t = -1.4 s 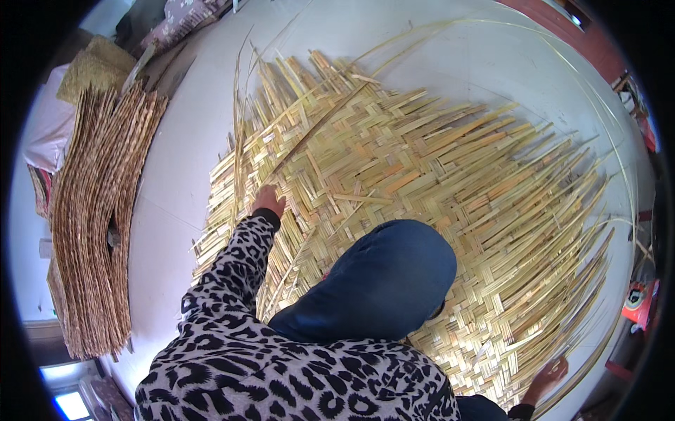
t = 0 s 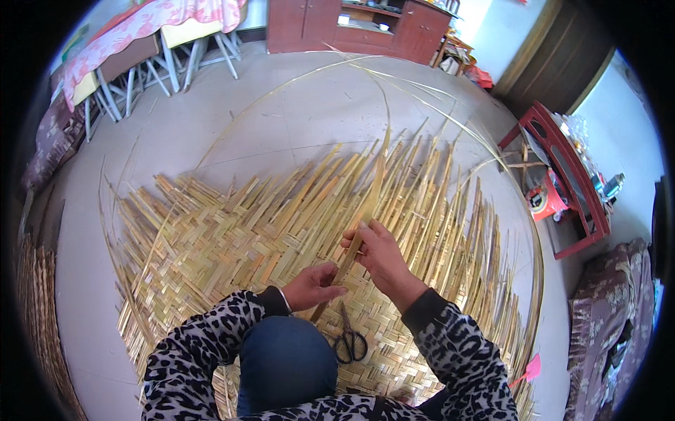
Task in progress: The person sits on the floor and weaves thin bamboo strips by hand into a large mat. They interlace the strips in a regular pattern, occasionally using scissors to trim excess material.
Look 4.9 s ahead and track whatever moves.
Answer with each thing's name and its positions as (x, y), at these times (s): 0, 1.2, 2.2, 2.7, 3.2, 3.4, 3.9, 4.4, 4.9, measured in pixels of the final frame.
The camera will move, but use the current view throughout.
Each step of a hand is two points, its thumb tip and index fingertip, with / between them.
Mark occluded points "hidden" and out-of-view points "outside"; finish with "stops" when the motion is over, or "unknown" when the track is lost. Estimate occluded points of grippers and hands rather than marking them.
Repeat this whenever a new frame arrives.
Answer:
long flat bamboo strip: (369, 210) (377, 235) (384, 234) (382, 247) (378, 256) (388, 272) (434, 291) (427, 303) (426, 305)
left hand: (346, 292)/(344, 285) (378, 248)/(375, 255) (384, 245)/(383, 254) (390, 244)/(388, 255) (391, 252)/(390, 260) (410, 267)/(408, 269) (367, 271)/(353, 274) (358, 259)/(350, 260) (361, 263)/(353, 260)
right hand: (364, 223)/(353, 222) (433, 289)/(431, 285) (440, 251)/(428, 254) (428, 252)/(415, 251) (425, 251)/(410, 250) (421, 245)/(413, 247) (459, 297)/(453, 296) (453, 313)/(445, 308) (459, 318)/(451, 313)

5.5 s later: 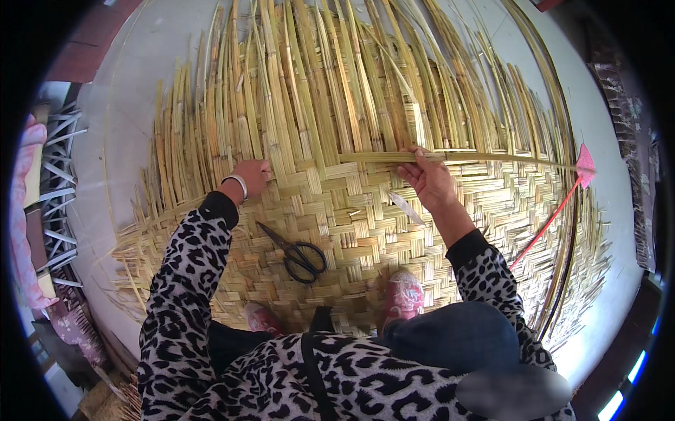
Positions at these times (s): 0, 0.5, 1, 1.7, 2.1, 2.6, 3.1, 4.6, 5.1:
long flat bamboo strip: (364, 158) (367, 156) (393, 133) (331, 114) (366, 119) (385, 143) (411, 153) (415, 115) (416, 117)
left hand: (269, 173)/(262, 176) (285, 169)/(281, 168) (383, 150)/(365, 149) (347, 123)/(347, 121) (380, 140)/(377, 134) (365, 137)/(369, 135) (369, 170)/(374, 149) (432, 134)/(415, 142) (427, 133)/(413, 143)
right hand: (420, 151)/(412, 149) (437, 143)/(426, 142) (411, 121)/(414, 109) (398, 92)/(391, 87) (384, 73)/(374, 83) (443, 112)/(435, 112) (442, 142)/(440, 141) (449, 81)/(454, 77) (456, 77)/(453, 72)

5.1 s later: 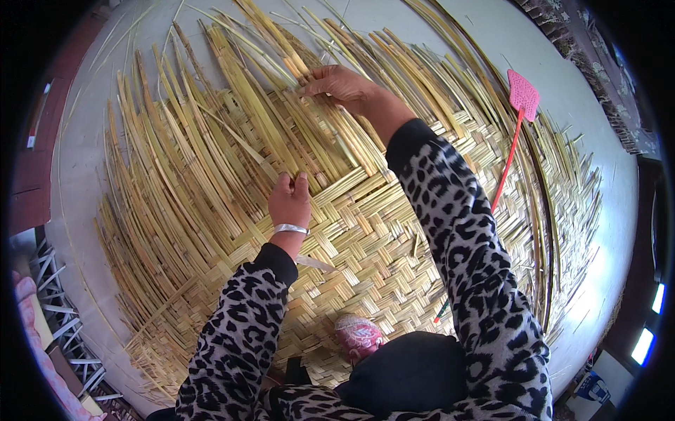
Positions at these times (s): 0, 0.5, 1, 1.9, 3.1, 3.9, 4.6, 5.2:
long flat bamboo strip: (285, 163) (324, 164) (343, 165) (365, 159) (392, 129) (358, 117) (360, 120) (363, 122)
left hand: (303, 174)/(296, 190) (310, 182)/(305, 180) (317, 196)/(315, 178) (344, 169)/(344, 159) (391, 138)/(375, 143) (376, 129)/(369, 143) (377, 134)/(368, 136) (380, 139)/(370, 142)
right hand: (302, 97)/(300, 91) (356, 105)/(354, 102) (390, 127)/(389, 122) (403, 137)/(398, 132) (406, 123)/(407, 119) (374, 119)/(376, 112) (378, 106)/(377, 111) (379, 80)/(380, 98)

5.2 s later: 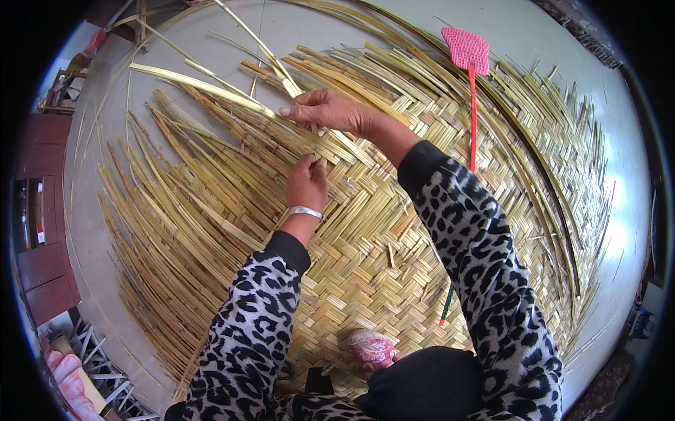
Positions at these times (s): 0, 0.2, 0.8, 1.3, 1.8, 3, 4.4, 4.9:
long flat bamboo strip: (304, 151) (304, 151) (337, 151) (358, 134) (356, 118) (329, 120) (343, 113) (342, 112)
left hand: (325, 161)/(318, 167) (323, 161)/(317, 169) (321, 163)/(317, 156) (347, 157)/(338, 139) (356, 127)/(348, 136) (343, 126)/(343, 134) (345, 122)/(344, 128) (346, 121)/(344, 127)
right hand: (282, 115)/(298, 128) (274, 120)/(296, 133) (361, 122)/(358, 117) (390, 101)/(382, 99) (367, 74)/(358, 81) (340, 102)/(347, 98) (363, 64)/(366, 64) (372, 54)/(373, 57)

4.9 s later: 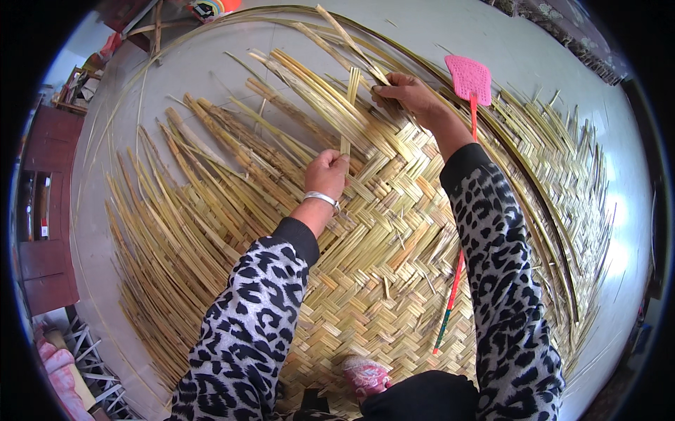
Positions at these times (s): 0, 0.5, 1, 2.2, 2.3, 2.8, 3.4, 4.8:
long flat bamboo strip: (345, 145) (349, 147) (349, 148) (346, 148) (347, 148) (359, 157) (360, 163) (249, 299)
left hand: (348, 154)/(346, 160) (351, 154)/(349, 159) (349, 155)/(349, 160) (348, 156)/(347, 162) (348, 156)/(347, 162) (355, 164)/(354, 163) (356, 173)/(351, 160) (190, 341)/(188, 329)
right hand: (375, 87)/(376, 90) (383, 82)/(387, 88) (375, 83)/(380, 90) (370, 85)/(378, 89) (372, 84)/(380, 89) (368, 94)/(376, 99) (377, 127)/(375, 104) (361, 189)/(349, 170)

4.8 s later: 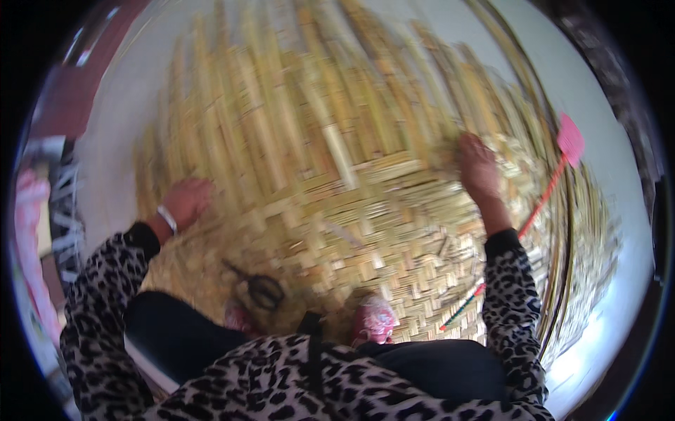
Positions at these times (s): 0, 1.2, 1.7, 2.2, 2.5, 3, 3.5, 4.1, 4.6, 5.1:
long flat bamboo strip: (301, 192) (213, 226) (242, 176) (240, 175) (228, 171) (217, 178) (221, 178) (207, 197) (186, 236) (173, 241)
left hand: (209, 204)/(213, 191) (170, 232)/(173, 229) (181, 220)/(181, 220) (178, 219)/(175, 216) (174, 205)/(183, 211) (179, 195)/(188, 195) (161, 191)/(175, 192) (155, 200)/(165, 194) (171, 238)/(172, 237) (147, 253)/(149, 253)
right hand: (463, 157)/(462, 137) (216, 210)/(223, 205) (227, 189)/(241, 189) (228, 189)/(232, 187) (213, 185)/(216, 186) (201, 186)/(207, 194) (207, 186)/(206, 193) (208, 206)/(211, 209) (220, 215)/(222, 214) (219, 200)/(221, 187)

